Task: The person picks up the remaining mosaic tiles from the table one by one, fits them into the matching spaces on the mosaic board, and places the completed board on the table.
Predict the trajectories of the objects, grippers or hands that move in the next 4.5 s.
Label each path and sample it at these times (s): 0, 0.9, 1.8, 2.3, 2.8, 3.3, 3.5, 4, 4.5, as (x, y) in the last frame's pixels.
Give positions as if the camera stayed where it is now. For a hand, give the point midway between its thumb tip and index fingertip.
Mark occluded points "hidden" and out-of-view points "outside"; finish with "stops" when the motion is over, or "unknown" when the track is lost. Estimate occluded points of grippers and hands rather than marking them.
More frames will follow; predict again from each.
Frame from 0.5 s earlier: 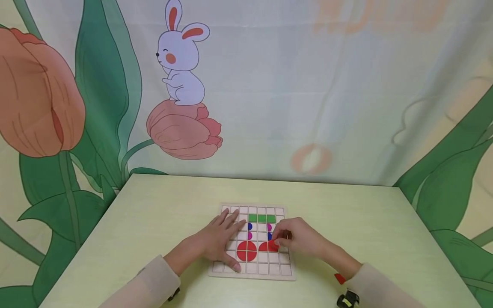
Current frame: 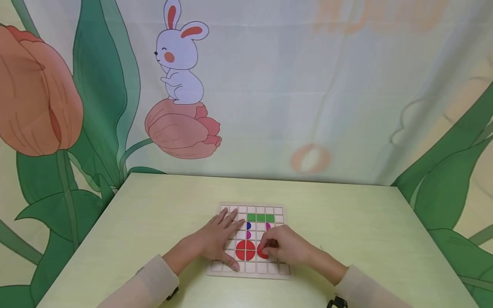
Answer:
right hand: (261, 243) (260, 246) (262, 250) (261, 250) (265, 246) (291, 236) (301, 238) (318, 248) (327, 264)

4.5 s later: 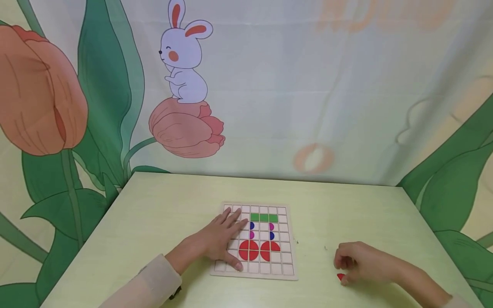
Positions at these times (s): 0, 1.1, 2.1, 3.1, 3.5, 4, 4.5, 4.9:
red quarter-circle tile: (342, 276) (341, 261) (296, 243) (277, 253) stops
right hand: (331, 264) (330, 254) (290, 234) (275, 243) stops

